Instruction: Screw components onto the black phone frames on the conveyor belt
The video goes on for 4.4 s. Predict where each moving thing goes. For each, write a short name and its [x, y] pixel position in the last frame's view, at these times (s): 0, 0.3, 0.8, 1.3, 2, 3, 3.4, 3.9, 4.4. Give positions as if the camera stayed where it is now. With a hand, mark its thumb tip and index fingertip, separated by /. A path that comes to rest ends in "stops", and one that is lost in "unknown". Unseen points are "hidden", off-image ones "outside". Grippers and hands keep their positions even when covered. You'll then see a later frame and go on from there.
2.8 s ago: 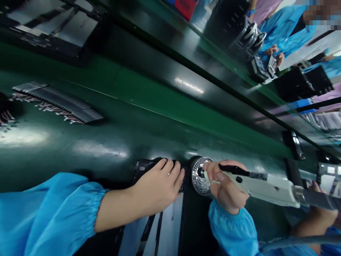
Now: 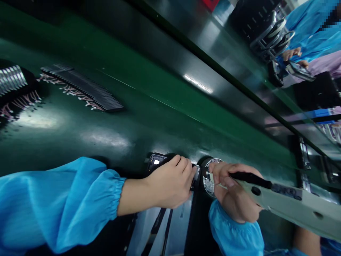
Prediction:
white electric screwdriver: [277, 201] [297, 208] [288, 190] [281, 188] [323, 247] [268, 227] [267, 229] [268, 228] outside
black phone frame: [165, 211] [165, 209] [166, 207] [166, 207] [164, 210] [164, 214] [164, 214] [163, 213] [160, 218]
left hand: [193, 191]/[195, 167] [191, 190]/[194, 167] [192, 189]/[194, 167] [193, 190]/[194, 167] [192, 190]/[193, 163] [193, 190]/[194, 166] [193, 190]/[194, 165] [190, 190]/[191, 167] [186, 187]/[194, 173]
right hand: [225, 175]/[232, 171] [248, 186]/[260, 174] [239, 171]/[251, 165] [234, 170]/[244, 163] [256, 210]/[273, 196] [219, 197]/[227, 192] [218, 197]/[230, 189] [219, 196]/[230, 190] [278, 203]/[304, 192]

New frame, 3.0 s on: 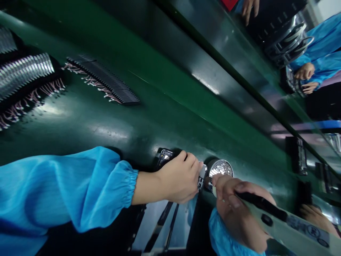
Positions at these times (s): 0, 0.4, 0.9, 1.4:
white electric screwdriver: [282, 228] [281, 229] [282, 228] outside
left hand: [199, 188]/[201, 165] [199, 188]/[201, 164] [196, 187]/[197, 165] [192, 185]/[201, 171]
right hand: [229, 196]/[240, 192] [228, 195]/[243, 188] [230, 195]/[244, 190] [290, 207]/[319, 199]

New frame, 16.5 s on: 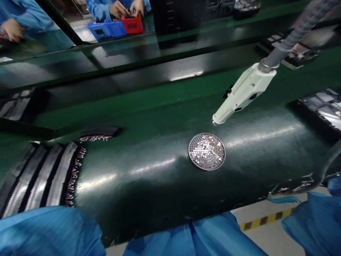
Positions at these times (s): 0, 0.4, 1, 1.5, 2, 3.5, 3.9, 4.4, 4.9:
white electric screwdriver: [244, 92] [244, 92] [244, 92] [244, 92] [244, 92] [251, 80] [242, 90] [238, 93] [247, 89]

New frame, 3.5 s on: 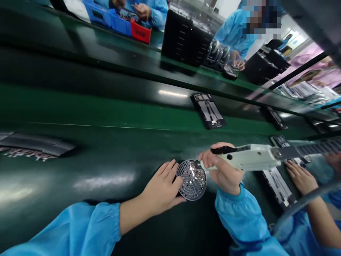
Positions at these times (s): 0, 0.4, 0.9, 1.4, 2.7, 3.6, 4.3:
white electric screwdriver: [245, 157] [236, 160] [232, 161] [243, 167] [255, 135] [250, 147] [215, 156]
black phone frame: hidden hidden hidden hidden [188, 98] [132, 228] [132, 228]
left hand: [185, 199]/[179, 180] [185, 197]/[180, 181] [186, 198]/[181, 181] [186, 198]/[180, 181] [182, 113]/[181, 105] [89, 179]/[87, 170] [77, 146]/[72, 150]
right hand: [213, 158]/[218, 150] [207, 161]/[210, 151] [203, 160]/[205, 152] [210, 163]/[213, 149] [238, 136]/[235, 135] [225, 147]/[230, 139] [188, 159]/[192, 148]

